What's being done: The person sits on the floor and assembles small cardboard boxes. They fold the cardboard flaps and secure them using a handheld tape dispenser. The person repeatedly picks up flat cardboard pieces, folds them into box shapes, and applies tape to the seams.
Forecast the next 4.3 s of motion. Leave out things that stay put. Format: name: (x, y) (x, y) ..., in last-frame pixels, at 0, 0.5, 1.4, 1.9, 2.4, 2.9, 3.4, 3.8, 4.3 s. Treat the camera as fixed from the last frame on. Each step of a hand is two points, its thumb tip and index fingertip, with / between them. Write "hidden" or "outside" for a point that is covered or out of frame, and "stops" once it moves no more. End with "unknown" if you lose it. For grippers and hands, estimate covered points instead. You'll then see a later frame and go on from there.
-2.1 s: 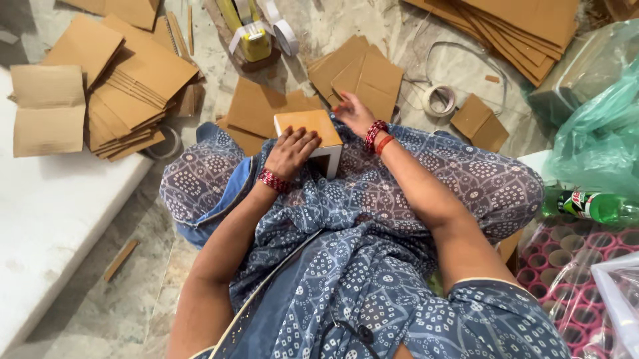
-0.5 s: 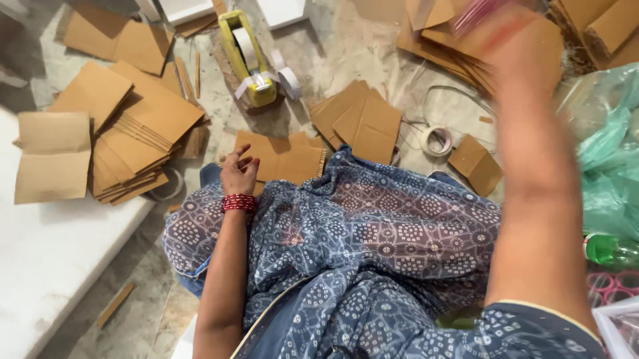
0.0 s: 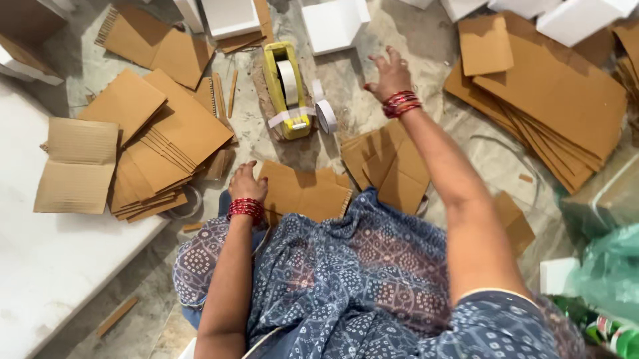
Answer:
white L-shaped foam piece: (334, 24) (342, 36) (361, 188) (295, 234) (297, 228) (310, 208) (309, 208) (315, 189) (315, 192)
creased brown cardboard piece: (397, 170) (397, 170) (397, 170) (397, 170) (397, 170) (397, 170) (414, 172) (312, 220) (312, 219)
brown cardboard sheet with torn edge: (300, 192) (298, 200) (278, 212) (270, 201) (248, 216) stops
left hand: (267, 177)/(255, 159) (270, 181)/(261, 165) (246, 195)/(239, 170) (254, 193)/(252, 167) (290, 217)/(287, 196) (287, 201)/(297, 177) (286, 197)/(298, 177) (299, 194)/(302, 183) (298, 200)/(300, 192)
right hand: (367, 85)/(375, 54) (349, 58)/(360, 36) (382, 178)/(374, 175) (310, 217)/(300, 222) (299, 198)/(284, 181) (395, 184)/(420, 163) (427, 184)/(440, 175) (323, 208)/(320, 200) (318, 201)/(331, 187)

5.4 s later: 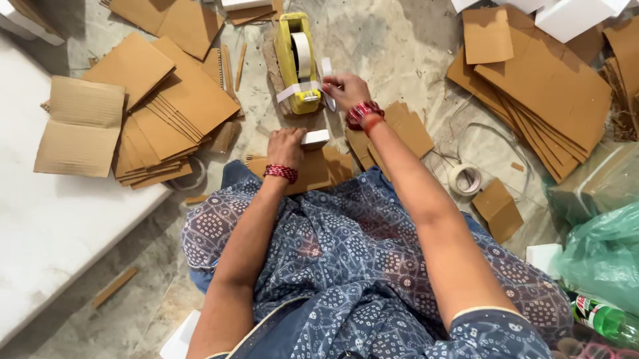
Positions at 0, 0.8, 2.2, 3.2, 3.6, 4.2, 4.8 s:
white L-shaped foam piece: (313, 139) (315, 136) (313, 139) (310, 140) (324, 138) (327, 130) (326, 139)
creased brown cardboard piece: (312, 167) (309, 168) (312, 164) (313, 175) (320, 177) (321, 166) (313, 174)
left hand: (299, 142)/(306, 131) (300, 143)/(309, 130) (297, 141)/(301, 136) (290, 153)/(294, 138) (305, 152)/(308, 133) (308, 147)/(312, 126) (307, 148)/(308, 131)
right hand: (323, 91)/(324, 86) (328, 158)/(331, 152) (326, 141)/(326, 131) (323, 155)/(323, 136) (332, 160)/(337, 145) (334, 155)/(340, 142) (311, 83)/(312, 86)

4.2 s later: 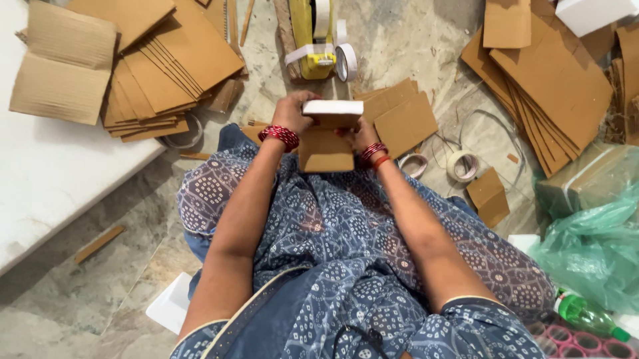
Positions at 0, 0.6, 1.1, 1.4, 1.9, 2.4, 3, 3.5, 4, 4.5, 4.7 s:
white L-shaped foam piece: (332, 108) (332, 118) (336, 117) (335, 117) (336, 115) (325, 125) (327, 130) (328, 124) (324, 100) (323, 111) (324, 107)
creased brown cardboard piece: (327, 145) (322, 152) (317, 153) (316, 154) (324, 152) (326, 156) (330, 159) (331, 156) (329, 136) (317, 144) (319, 139)
left hand: (313, 124)/(319, 102) (310, 125)/(314, 107) (315, 128)/(319, 109) (313, 129)/(321, 109) (319, 131)/(318, 115) (319, 136)/(321, 123) (316, 136)/(317, 115) (319, 129)/(318, 112) (314, 118)/(318, 90) (305, 115)/(323, 102) (306, 113)/(321, 99)
right hand: (335, 135)/(342, 122) (322, 56)/(322, 59) (328, 141)/(326, 140) (319, 137)/(316, 138) (326, 134)/(333, 139) (318, 78)/(316, 84) (329, 115)/(330, 115) (336, 129)/(343, 111) (353, 146)/(363, 140) (336, 113)/(326, 96) (334, 53)/(334, 50)

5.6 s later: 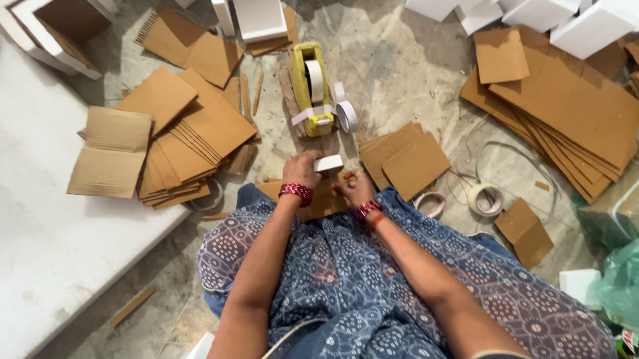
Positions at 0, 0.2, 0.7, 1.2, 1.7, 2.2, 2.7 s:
white L-shaped foam piece: (327, 164) (331, 168) (330, 171) (329, 176) (331, 180) (337, 179) (343, 176)
creased brown cardboard piece: (324, 195) (327, 199) (327, 200) (330, 201) (328, 208) (332, 205) (341, 204)
left hand: (317, 172)/(322, 158) (320, 177)/(324, 163) (320, 181)/(320, 167) (318, 180)/(319, 167) (320, 181)/(322, 173) (313, 185)/(319, 172) (328, 187)/(328, 170)
right hand: (336, 183)/(344, 177) (339, 178)/(347, 174) (334, 136)/(334, 140) (327, 162)/(333, 156) (337, 176)/(337, 156) (363, 174)/(364, 170) (327, 124)/(329, 128)

